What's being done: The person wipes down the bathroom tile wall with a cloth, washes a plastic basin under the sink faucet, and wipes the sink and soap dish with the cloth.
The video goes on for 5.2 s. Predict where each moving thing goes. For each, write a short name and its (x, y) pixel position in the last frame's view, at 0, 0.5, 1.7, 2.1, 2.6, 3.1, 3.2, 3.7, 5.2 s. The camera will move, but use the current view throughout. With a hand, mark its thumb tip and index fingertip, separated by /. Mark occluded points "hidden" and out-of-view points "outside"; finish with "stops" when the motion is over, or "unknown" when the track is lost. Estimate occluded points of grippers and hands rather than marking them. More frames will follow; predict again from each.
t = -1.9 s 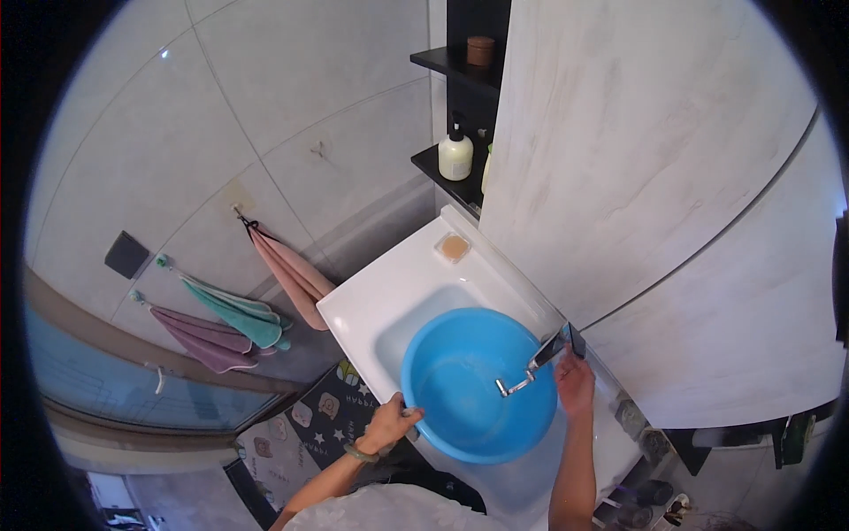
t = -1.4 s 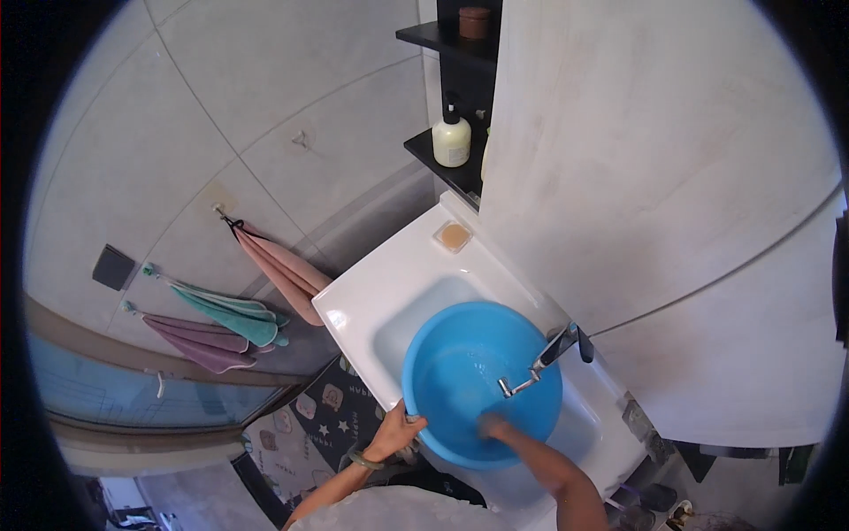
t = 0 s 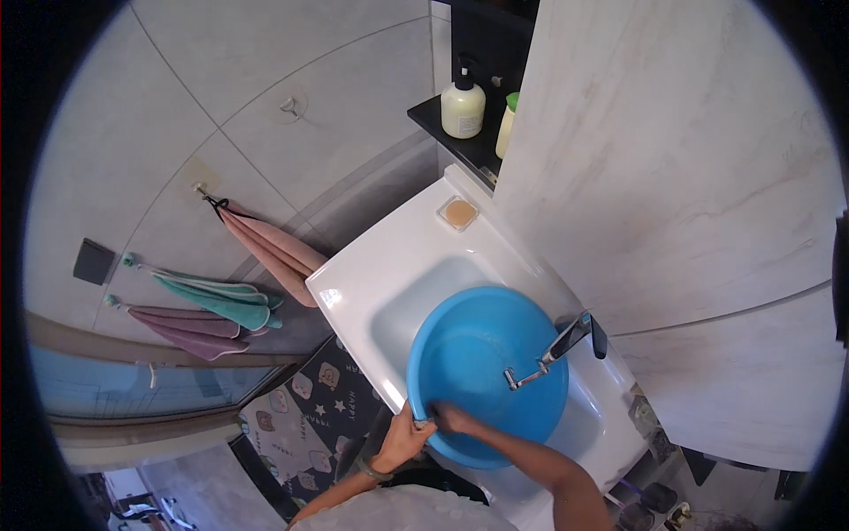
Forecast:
blue plastic basin: (488, 376) (504, 375) (500, 372) (486, 370) (495, 372) (490, 370) (500, 372) (494, 368) (469, 330)
left hand: (433, 423)/(421, 400) (440, 422)/(431, 397) (440, 414)/(433, 393) (429, 417)/(422, 398) (434, 420)/(426, 400) (427, 418)/(423, 400) (433, 420)/(429, 403) (419, 394)/(417, 388) (412, 380)/(404, 377)
right hand: (434, 409)/(435, 409) (502, 386)/(507, 382) (490, 339)/(498, 328) (433, 393)/(434, 390) (527, 340)/(535, 338) (482, 401)/(481, 397) (499, 379)/(502, 373) (469, 424)/(471, 417) (603, 341)/(587, 340)

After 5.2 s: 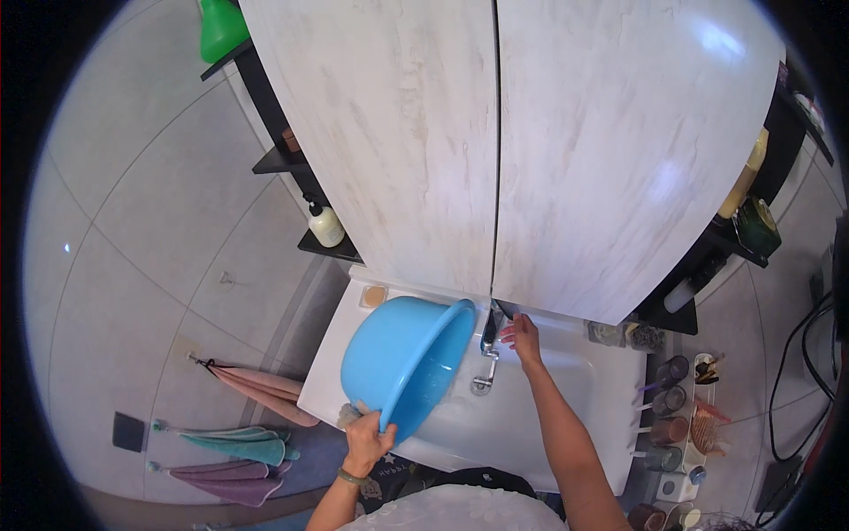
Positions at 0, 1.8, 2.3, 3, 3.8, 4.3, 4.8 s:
blue plastic basin: (405, 366) (408, 383) (440, 421) (416, 409) (443, 405) (503, 414) (518, 398)
chrome swivel faucet spout: (487, 372) (487, 372) (487, 372) (496, 372) (492, 346) (491, 344) (498, 344)
gray-beige cleaning cloth: (350, 416) (396, 463) (307, 419) (328, 396) (360, 362) stops
left hand: (391, 423)/(384, 424) (449, 444)/(436, 443) (372, 388)/(364, 372) (403, 408)/(394, 396) (412, 377)/(401, 373) (458, 381)/(456, 384) (495, 346)/(487, 360)
right hand: (516, 313)/(508, 322) (428, 398)/(431, 380) (439, 403)/(447, 387) (488, 375)/(489, 374) (492, 340)/(496, 351) (535, 361)/(543, 372) (519, 352)/(532, 359)

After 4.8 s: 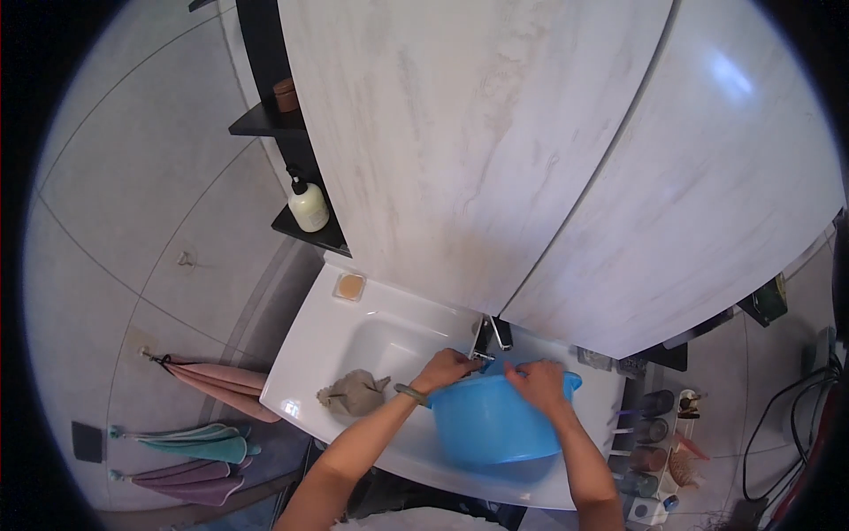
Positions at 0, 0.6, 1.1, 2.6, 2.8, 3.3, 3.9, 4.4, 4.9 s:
blue plastic basin: (499, 417) (496, 416) (500, 422) (419, 427) (404, 422) (368, 386) (398, 390) stops
left hand: (477, 359)/(465, 371) (464, 354)/(456, 361) (466, 353)/(457, 363) (364, 408)/(353, 405) (320, 392)/(318, 406) (274, 400)/(298, 405) (376, 417)/(376, 410) (387, 416)/(380, 408) (377, 415)/(373, 408)
right hand: (504, 369)/(515, 376) (524, 346)/(536, 366) (485, 359)/(505, 368) (465, 359)/(466, 357) (469, 352)/(468, 351) (469, 355)/(466, 352) (484, 329)/(490, 328) (484, 323)/(491, 316) (455, 359)/(457, 339)

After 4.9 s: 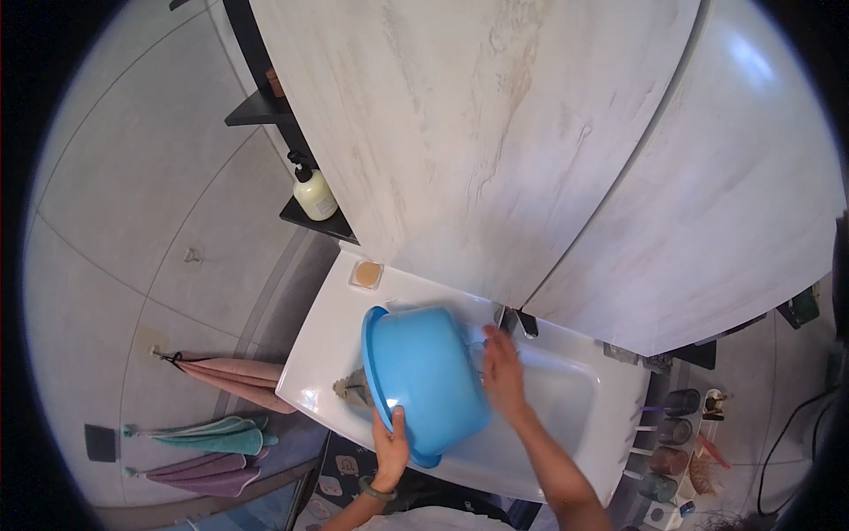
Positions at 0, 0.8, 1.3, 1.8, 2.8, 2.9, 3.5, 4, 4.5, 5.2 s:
blue plastic basin: (424, 382) (416, 386) (418, 388) (420, 389) (413, 367) (410, 368) (419, 373) (448, 382) (436, 400) (445, 408)
left hand: (399, 409)/(396, 401) (368, 407)/(370, 399) (361, 405)/(367, 400) (363, 406)/(368, 401) (384, 392)/(381, 392) (383, 393)/(381, 394) (412, 404)/(403, 402) (463, 446)/(449, 431) (417, 417)/(413, 399) (381, 413)/(393, 406)
right hand: (484, 351)/(486, 330) (461, 335)/(462, 319) (454, 354)/(466, 345) (450, 385)/(459, 360) (484, 350)/(474, 341) (481, 354)/(470, 345) (423, 352)/(425, 324) (434, 325)/(436, 316) (420, 385)/(417, 360) (406, 389)/(402, 371)

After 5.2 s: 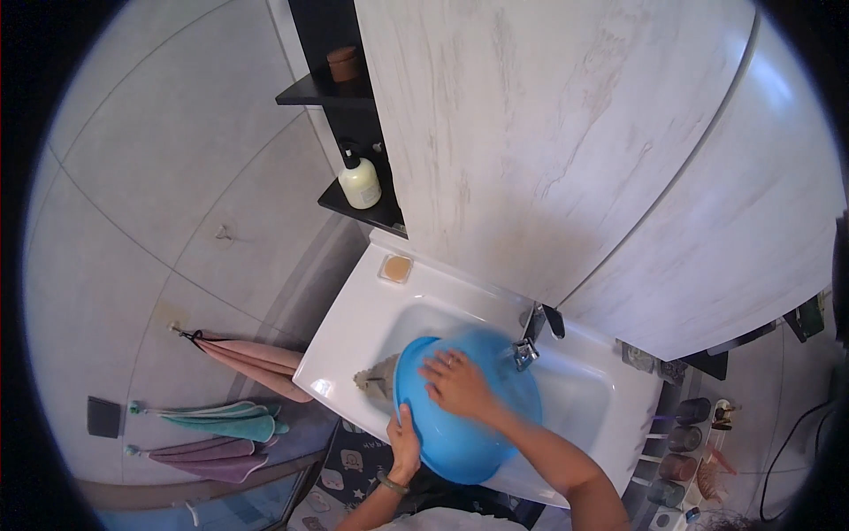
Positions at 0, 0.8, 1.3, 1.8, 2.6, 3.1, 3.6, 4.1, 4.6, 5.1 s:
blue plastic basin: (467, 405) (433, 401) (444, 386) (459, 389) (466, 390) (466, 392) (468, 388) (462, 388) (443, 379) (454, 380)
left hand: (403, 406)/(414, 401) (367, 412)/(377, 411) (387, 403)/(393, 400) (404, 402)/(398, 387) (420, 420)/(407, 385) (422, 431)/(404, 389) (414, 425)/(400, 381) (410, 428)/(396, 383) (398, 409)/(376, 374) (419, 403)/(403, 372)
right hand: (430, 384)/(427, 365) (438, 367)/(450, 344) (519, 380)/(509, 382) (533, 376)/(525, 377) (438, 401)/(429, 389) (432, 349)/(428, 341) (414, 390)/(406, 375) (426, 354)/(422, 344) (510, 341)/(509, 337) (513, 350)/(511, 342)

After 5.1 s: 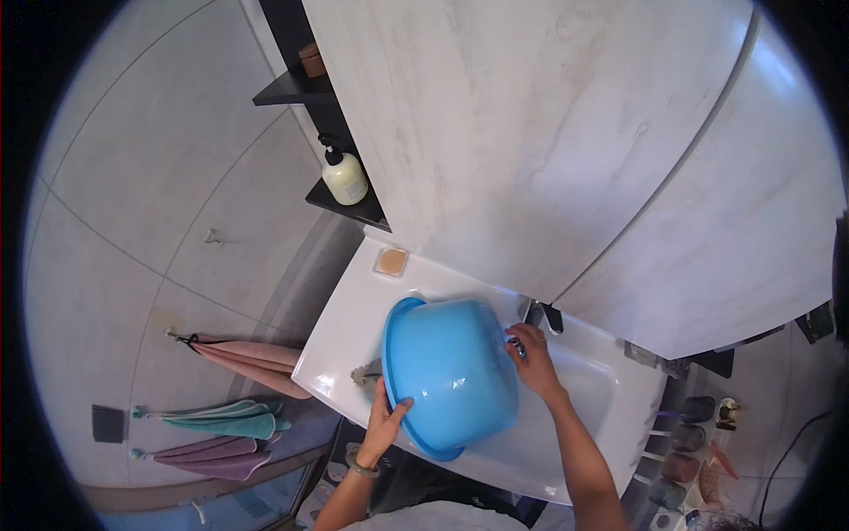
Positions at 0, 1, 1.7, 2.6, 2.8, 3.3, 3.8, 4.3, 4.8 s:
blue plastic basin: (448, 377) (427, 386) (434, 372) (445, 375) (427, 383) (428, 399) (333, 468) (371, 468) (394, 412)
left hand: (413, 402)/(397, 370) (356, 398)/(368, 391) (414, 442)/(413, 421) (326, 420)/(317, 401) (336, 430)/(324, 410) (359, 458)/(354, 446) outside/(315, 526) (357, 507)/(357, 505) (401, 431)/(398, 429)
right hand: (510, 346)/(508, 337) (541, 341)/(546, 314) (540, 383)/(542, 364) (509, 455)/(519, 436) (505, 454)/(514, 432) (517, 450)/(523, 426) (471, 438)/(470, 422) (457, 444)/(457, 429) (451, 444)/(456, 433)

